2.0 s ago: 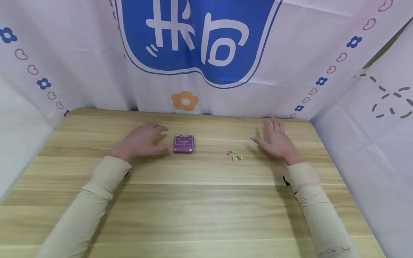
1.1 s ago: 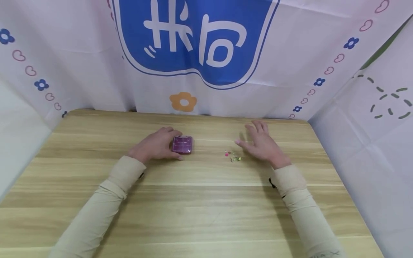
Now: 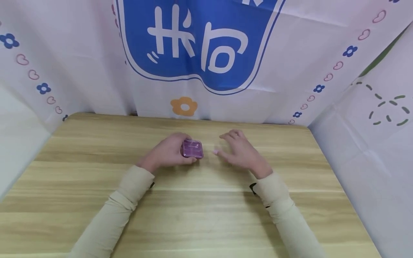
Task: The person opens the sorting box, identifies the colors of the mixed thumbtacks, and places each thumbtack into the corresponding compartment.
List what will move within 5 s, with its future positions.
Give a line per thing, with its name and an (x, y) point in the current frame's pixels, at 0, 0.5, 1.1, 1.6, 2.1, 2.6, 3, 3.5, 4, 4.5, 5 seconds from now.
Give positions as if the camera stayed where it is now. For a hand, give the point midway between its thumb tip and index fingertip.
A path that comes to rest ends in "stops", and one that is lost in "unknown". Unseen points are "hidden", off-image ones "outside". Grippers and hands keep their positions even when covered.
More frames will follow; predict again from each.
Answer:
purple compartment box with clear lid: (192, 149) (198, 152) (201, 153) (202, 154) (202, 154) (206, 160) (208, 165) (208, 169) (200, 164) (197, 157) (195, 153)
left hand: (187, 150) (193, 155) (196, 154) (199, 158) (200, 159) (200, 161) (202, 166) (201, 167) (192, 164) (186, 161) (185, 155)
right hand: (211, 144) (200, 153) (197, 155) (197, 155) (200, 155) (212, 151) (213, 154) (209, 152) (204, 150) (197, 138) (196, 136)

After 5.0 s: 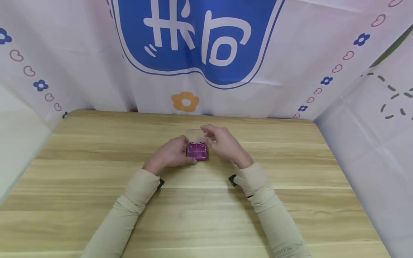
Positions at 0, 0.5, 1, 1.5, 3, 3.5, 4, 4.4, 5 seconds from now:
gold thumbtack: hidden hidden (244, 160) (244, 160) (242, 160) (243, 158) (241, 154) (230, 151) (211, 146)
right hand: (198, 133) (207, 132) (222, 139) (237, 148) (237, 160) (236, 158) (235, 154) (225, 151) (207, 146)

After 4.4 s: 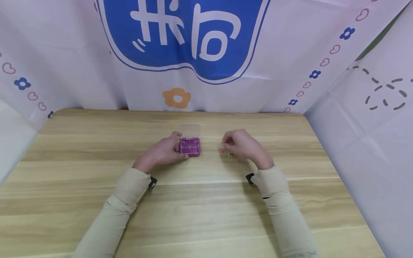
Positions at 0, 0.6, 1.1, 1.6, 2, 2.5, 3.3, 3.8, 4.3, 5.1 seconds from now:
gold thumbtack: (223, 146) (203, 142) (187, 141) hidden hidden hidden (184, 145) stops
right hand: (218, 146) (200, 142) (183, 142) (180, 144) (179, 145) (179, 145) (183, 143) (197, 139) (211, 142) (220, 155)

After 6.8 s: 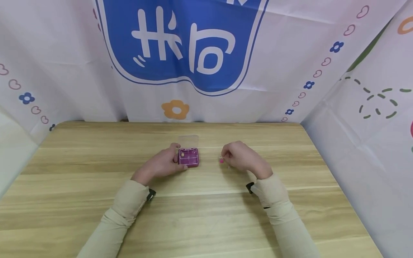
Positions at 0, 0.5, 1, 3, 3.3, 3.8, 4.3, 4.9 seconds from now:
gold thumbtack: (223, 156) (216, 152) (203, 151) (185, 153) stops
right hand: (219, 158) (213, 153) (200, 152) (179, 153) (178, 153) (180, 152) (184, 150) (203, 149)

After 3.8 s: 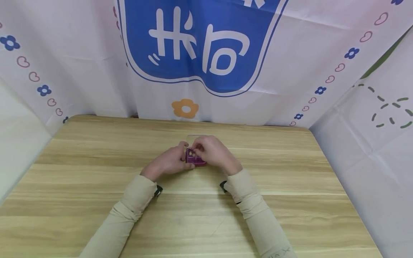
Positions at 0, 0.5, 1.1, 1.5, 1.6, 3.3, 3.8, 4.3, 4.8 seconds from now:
small metallic thumbtack: hidden hidden hidden hidden hidden (238, 160) (237, 155) (230, 152) (219, 151)
right hand: (189, 150) (192, 149) (212, 149) (229, 156) (230, 157) (233, 159) (232, 156) (224, 152) (213, 151)

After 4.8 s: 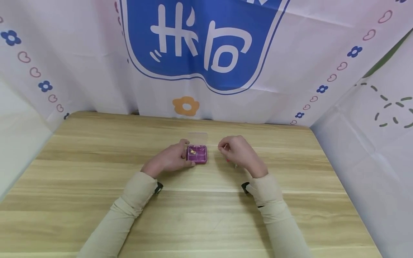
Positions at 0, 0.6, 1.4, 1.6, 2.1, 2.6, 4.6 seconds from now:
small metallic thumbtack: (219, 149) (208, 148) (201, 149) (200, 149) (200, 149) hidden (202, 151)
right hand: (214, 149) (203, 149) (195, 148) (195, 148) (195, 148) (195, 148) (233, 164)

